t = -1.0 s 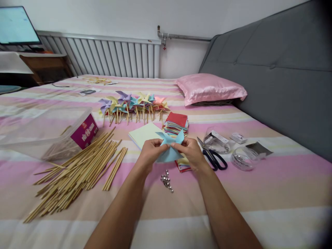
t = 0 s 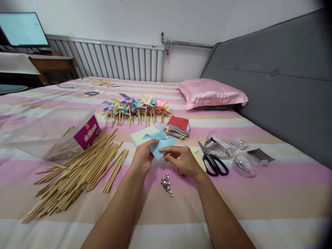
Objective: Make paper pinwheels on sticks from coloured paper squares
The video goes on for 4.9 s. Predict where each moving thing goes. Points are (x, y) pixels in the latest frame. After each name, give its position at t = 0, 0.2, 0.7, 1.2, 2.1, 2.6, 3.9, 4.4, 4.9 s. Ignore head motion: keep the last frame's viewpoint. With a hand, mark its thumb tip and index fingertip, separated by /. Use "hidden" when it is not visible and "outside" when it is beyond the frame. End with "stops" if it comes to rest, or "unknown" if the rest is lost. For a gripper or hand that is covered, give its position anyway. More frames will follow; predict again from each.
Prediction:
light blue paper pinwheel: (160, 142) (162, 142) (163, 138) (167, 138) (164, 137) (139, 128) (156, 135) stops
left hand: (161, 140)/(157, 140) (162, 141)/(159, 140) (164, 139)/(161, 144) (169, 141)/(168, 145) (164, 140)/(163, 143) (142, 131)/(141, 132) (157, 137)/(155, 140) stops
right hand: (166, 157)/(159, 151) (165, 156)/(161, 152) (168, 146)/(167, 148) (170, 144)/(170, 148) (170, 144)/(170, 147) (182, 139)/(183, 138) (169, 181)/(162, 183) (165, 162)/(163, 161) (169, 174)/(163, 175)

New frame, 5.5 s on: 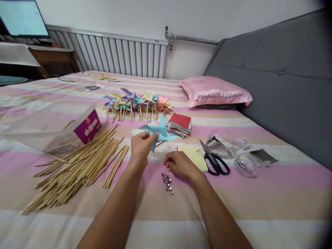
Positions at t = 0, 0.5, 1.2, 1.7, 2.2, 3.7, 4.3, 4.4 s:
light blue paper pinwheel: (158, 132) (158, 132) (163, 134) (171, 137) (172, 137) (176, 140) stops
silver thumbtack: (168, 167) (169, 161) (172, 150) (171, 142) (172, 141) hidden hidden hidden
left hand: (160, 134)/(158, 138) (160, 133)/(158, 137) (164, 136)/(162, 140) (174, 141)/(170, 145) (176, 140)/(169, 147) (175, 143)/(173, 146) stops
right hand: (171, 164)/(164, 166) (173, 169)/(166, 170) (169, 152)/(169, 151) (174, 142)/(173, 141) (175, 141)/(174, 141) (174, 142)/(172, 138) stops

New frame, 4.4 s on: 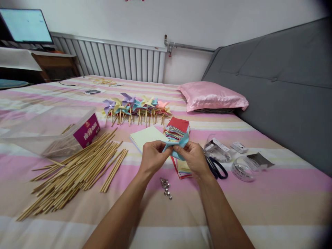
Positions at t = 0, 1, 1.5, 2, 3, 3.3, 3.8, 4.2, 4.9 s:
light blue paper pinwheel: (175, 145) (174, 145) (175, 146) (175, 148) (174, 149) (175, 148) (176, 157) (166, 157) (166, 156)
wooden stick: hidden hidden hidden hidden hidden (113, 151) (153, 148) (155, 150) (154, 153)
left hand: (174, 147)/(172, 151) (175, 148)/(171, 152) (161, 148)/(159, 148) unknown
right hand: (173, 146)/(172, 143) (173, 147)/(173, 144) (174, 146)/(174, 144) (173, 148)/(173, 146) (173, 149)/(172, 147) (174, 149)/(173, 146) (173, 157)/(174, 157) (172, 154)/(171, 152) (170, 155)/(169, 155)

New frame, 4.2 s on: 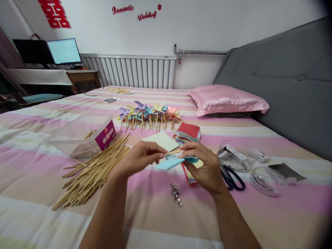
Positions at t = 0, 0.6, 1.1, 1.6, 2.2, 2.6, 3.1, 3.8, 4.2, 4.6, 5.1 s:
light blue paper pinwheel: (175, 161) (175, 161) (176, 161) (176, 161) (177, 161) (178, 162) (179, 161) (179, 160) (179, 157) (189, 155) (185, 158)
wooden stick: (165, 154) (165, 157) (165, 156) (165, 156) (166, 157) (167, 158) (165, 156) (167, 152) (164, 153) (166, 142) (154, 137)
left hand: (167, 157)/(170, 157) (166, 159)/(171, 160) (166, 160)/(171, 159) (165, 161)/(172, 159) (160, 163)/(172, 160) (167, 159)/(173, 159) (165, 157)/(166, 161) (166, 154)/(166, 156) (164, 155)/(164, 152) (163, 140)/(161, 138) (159, 134)/(162, 133)
right hand: (182, 159)/(180, 157) (180, 160)/(179, 160) (181, 161)/(180, 161) (181, 160)/(180, 161) (181, 160)/(182, 162) (183, 160)/(184, 158) (184, 159)/(184, 158) (183, 157)/(183, 156) (185, 156)/(184, 155) (189, 152)/(190, 152) (186, 154)/(186, 154)

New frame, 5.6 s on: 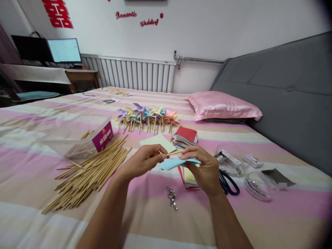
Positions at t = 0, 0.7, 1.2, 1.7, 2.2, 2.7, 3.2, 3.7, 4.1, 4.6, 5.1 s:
left hand: (168, 156)/(168, 161) (168, 157)/(167, 164) (169, 157)/(169, 163) (168, 158)/(168, 163) (167, 159)/(168, 163) (166, 159)/(169, 164) (168, 157)/(169, 161) (165, 160)/(170, 163) stops

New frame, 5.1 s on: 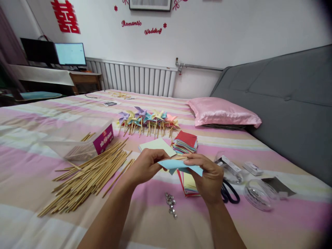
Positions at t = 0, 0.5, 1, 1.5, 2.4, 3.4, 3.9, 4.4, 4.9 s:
light blue paper pinwheel: (179, 165) (181, 164) (183, 164) (180, 164) (185, 157) (168, 141) (144, 171) (136, 177) (140, 178)
silver thumbtack: hidden hidden hidden hidden hidden (168, 140) (144, 171) (136, 177) (141, 179)
wooden stick: (170, 159) (172, 158) (172, 158) (172, 159) (172, 160) (164, 161) (144, 202) (135, 208) (139, 211)
left hand: (164, 165)/(173, 169) (167, 164)/(174, 168) (170, 165)/(175, 167) (162, 165)/(170, 166) (175, 162)/(174, 170) (169, 166)/(168, 169) (150, 209)/(153, 207) (140, 222)/(147, 218) (144, 226)/(151, 222)
right hand: (188, 164)/(185, 164) (189, 164)/(188, 163) (189, 161)/(190, 160) (184, 162)/(184, 160) (185, 157)/(184, 154) (186, 151)/(180, 159) (152, 182)/(154, 186) (161, 174)/(160, 175) (153, 194)/(161, 166)

